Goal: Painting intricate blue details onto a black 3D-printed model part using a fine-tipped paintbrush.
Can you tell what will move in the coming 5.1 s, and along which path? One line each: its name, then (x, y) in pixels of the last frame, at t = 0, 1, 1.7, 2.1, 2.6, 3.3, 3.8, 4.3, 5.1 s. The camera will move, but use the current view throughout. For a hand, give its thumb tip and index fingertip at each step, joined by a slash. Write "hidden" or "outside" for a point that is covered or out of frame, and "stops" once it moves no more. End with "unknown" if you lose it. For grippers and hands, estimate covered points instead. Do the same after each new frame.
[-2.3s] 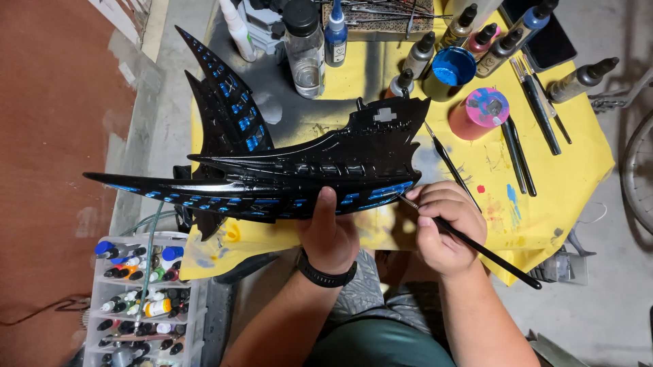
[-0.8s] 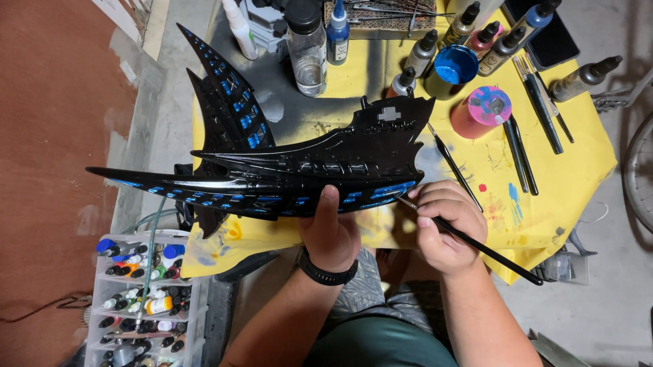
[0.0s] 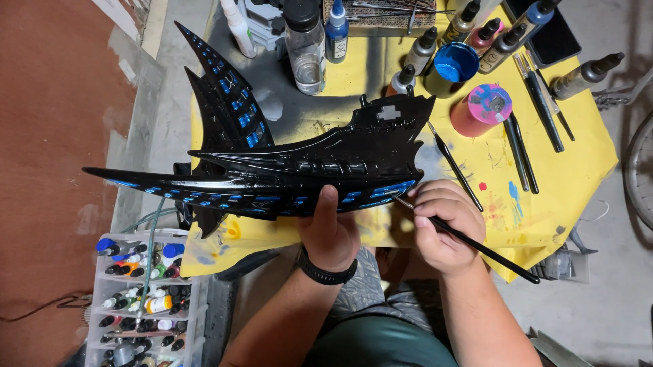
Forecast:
long black fine-tipped paintbrush: (466, 240) (466, 240) (485, 229) (491, 220) (482, 226) stops
left hand: (331, 185)/(309, 169) (332, 185)/(310, 169) (341, 184)/(318, 166) (373, 198)/(343, 165) (371, 202)/(339, 167) (372, 201)/(338, 164) (374, 201)/(338, 166) (372, 200)/(338, 166) (372, 200)/(345, 171)
right hand: (416, 213)/(416, 212) (415, 214)/(416, 213) (433, 211)/(433, 208) (440, 205)/(441, 203) (427, 207)/(430, 207) (425, 206)/(427, 205) (427, 205)/(429, 204) stops

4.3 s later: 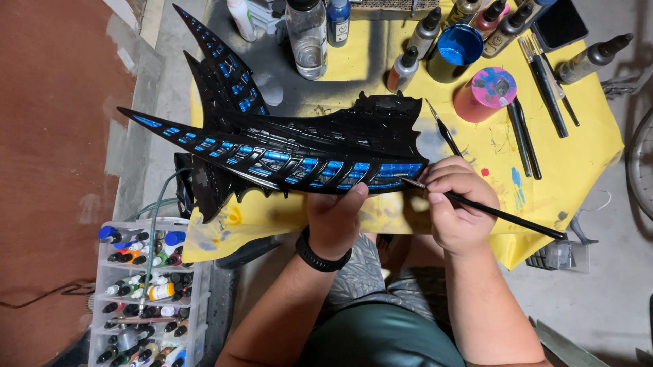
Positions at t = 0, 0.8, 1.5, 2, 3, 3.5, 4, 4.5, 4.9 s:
long black fine-tipped paintbrush: (483, 208) (482, 207) (488, 207) (490, 206) (493, 205) (495, 206) (486, 222) stops

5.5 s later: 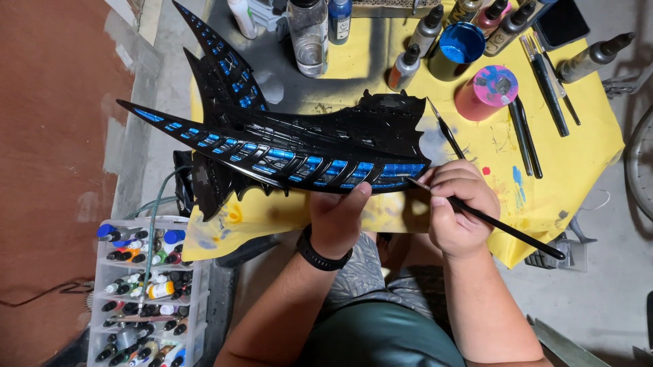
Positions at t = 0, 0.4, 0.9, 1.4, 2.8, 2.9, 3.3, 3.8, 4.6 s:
large black wing-shaped model part: (317, 148) (317, 148) (317, 147) (318, 145) (297, 249) (307, 252) (321, 273) (329, 275) (323, 288)
long black fine-tipped paintbrush: (486, 217) (482, 215) (478, 216) (486, 213) (464, 220) (469, 226) (555, 288) outside outside
left hand: (374, 183)/(344, 150) (373, 183)/(344, 150) (374, 185)/(345, 152) (375, 183)/(347, 150) (359, 288)/(377, 259) (358, 277)/(376, 252) (380, 315)/(381, 270) (375, 327)/(396, 292) (370, 335)/(394, 300)
right hand: (432, 192)/(433, 192) (430, 190)/(431, 190) (427, 190)/(428, 190) (435, 191)/(434, 188) (411, 194)/(437, 169) (416, 198)/(441, 174) (555, 278)/(504, 232) (477, 327)/(471, 318) (446, 332)/(443, 319)

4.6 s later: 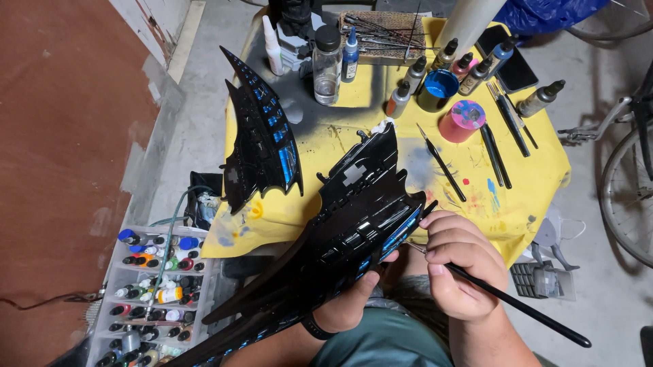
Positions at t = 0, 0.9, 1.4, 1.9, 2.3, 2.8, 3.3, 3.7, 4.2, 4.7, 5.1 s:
large black wing-shaped model part: (339, 243) (343, 241) (343, 241) (343, 240) (343, 241) (344, 241) (344, 241) (343, 241) (344, 240) (340, 237) (332, 229)
long black fine-tipped paintbrush: (498, 293) (495, 290) (496, 288) (497, 286) (497, 285) (497, 284) (498, 283) (497, 283) (497, 283) (495, 283) (487, 278)
left hand: (375, 273)/(393, 255) (375, 270)/(394, 253) (375, 268)/(394, 252) (375, 268)/(393, 252) (375, 269)/(393, 252) (375, 269)/(393, 252) (375, 271)/(394, 253) (375, 268)/(393, 251) (376, 268)/(393, 252) (374, 266)/(394, 250) (371, 260)/(391, 251)
right hand: (431, 262)/(430, 257) (429, 258)/(428, 255) (431, 255)/(427, 253) (432, 253)/(431, 251) (433, 252)/(431, 250) (435, 250)/(432, 248) (436, 247)/(434, 246) (437, 246)/(435, 245) (439, 246)/(438, 245) (438, 247)/(435, 245) (433, 241)/(430, 241)

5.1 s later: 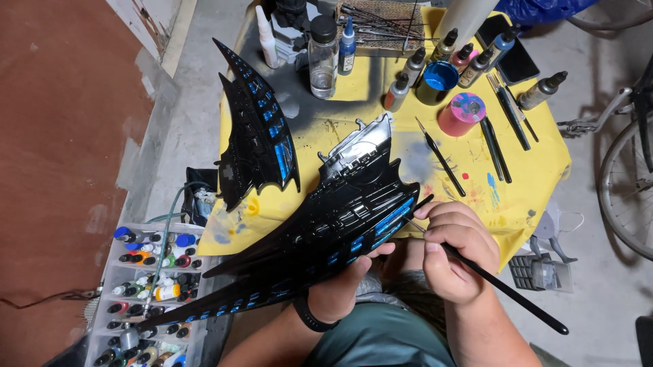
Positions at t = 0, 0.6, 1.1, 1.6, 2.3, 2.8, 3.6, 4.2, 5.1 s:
large black wing-shaped model part: (329, 226) (328, 227) (328, 227) (330, 224) (331, 229) (333, 217) (298, 162) (362, 212) (367, 217)
long black fine-tipped paintbrush: (487, 276) (484, 276) (483, 275) (489, 279) (479, 285) (495, 266) (516, 279) (502, 238) (496, 226)
left hand: (368, 258)/(389, 248) (367, 258)/(391, 249) (367, 257)/(390, 248) (367, 256)/(386, 245) (369, 261)/(390, 253) (365, 249)/(365, 216) (323, 207)/(329, 185) (363, 271)/(380, 257) (339, 253)/(326, 236)
right hand: (431, 239)/(429, 238) (431, 239)/(429, 238) (430, 239)/(427, 238) (429, 244)/(426, 241) (421, 254)/(418, 248) (436, 243)/(432, 242) (499, 248)/(490, 236) (464, 216)/(481, 198) (463, 205)/(485, 202)

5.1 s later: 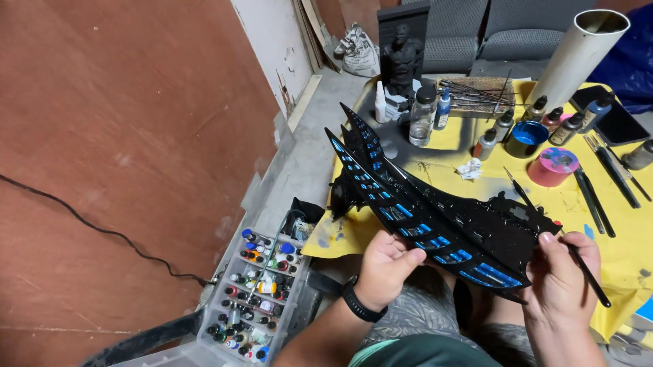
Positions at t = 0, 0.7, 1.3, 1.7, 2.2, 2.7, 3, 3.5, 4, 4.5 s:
large black wing-shaped model part: (449, 232) (439, 236) (444, 226) (452, 220) (456, 221) (460, 273) (473, 259) (435, 223) (440, 216) (435, 213)
long black fine-tipped paintbrush: (580, 260) (575, 267) (602, 245) (608, 224) (611, 232) (573, 202) (552, 181) (650, 144) (650, 163) (641, 156)
left hand: (422, 254)/(413, 238) (427, 275)/(417, 260) (417, 268)/(422, 248) (409, 256)/(412, 238) (408, 253)/(412, 238) (391, 234)/(448, 256) (432, 248)/(459, 243) (420, 213)/(432, 203) (428, 209)/(412, 217) (420, 205)/(429, 198)
right hand: (543, 237)/(567, 238) (537, 239)/(558, 236) (552, 216)/(584, 215) (557, 203)/(589, 196) (557, 205)/(595, 200) (518, 203)/(536, 181) (499, 191)/(507, 168) (610, 120)/(594, 116) (615, 160)/(603, 153) (605, 148)/(600, 155)

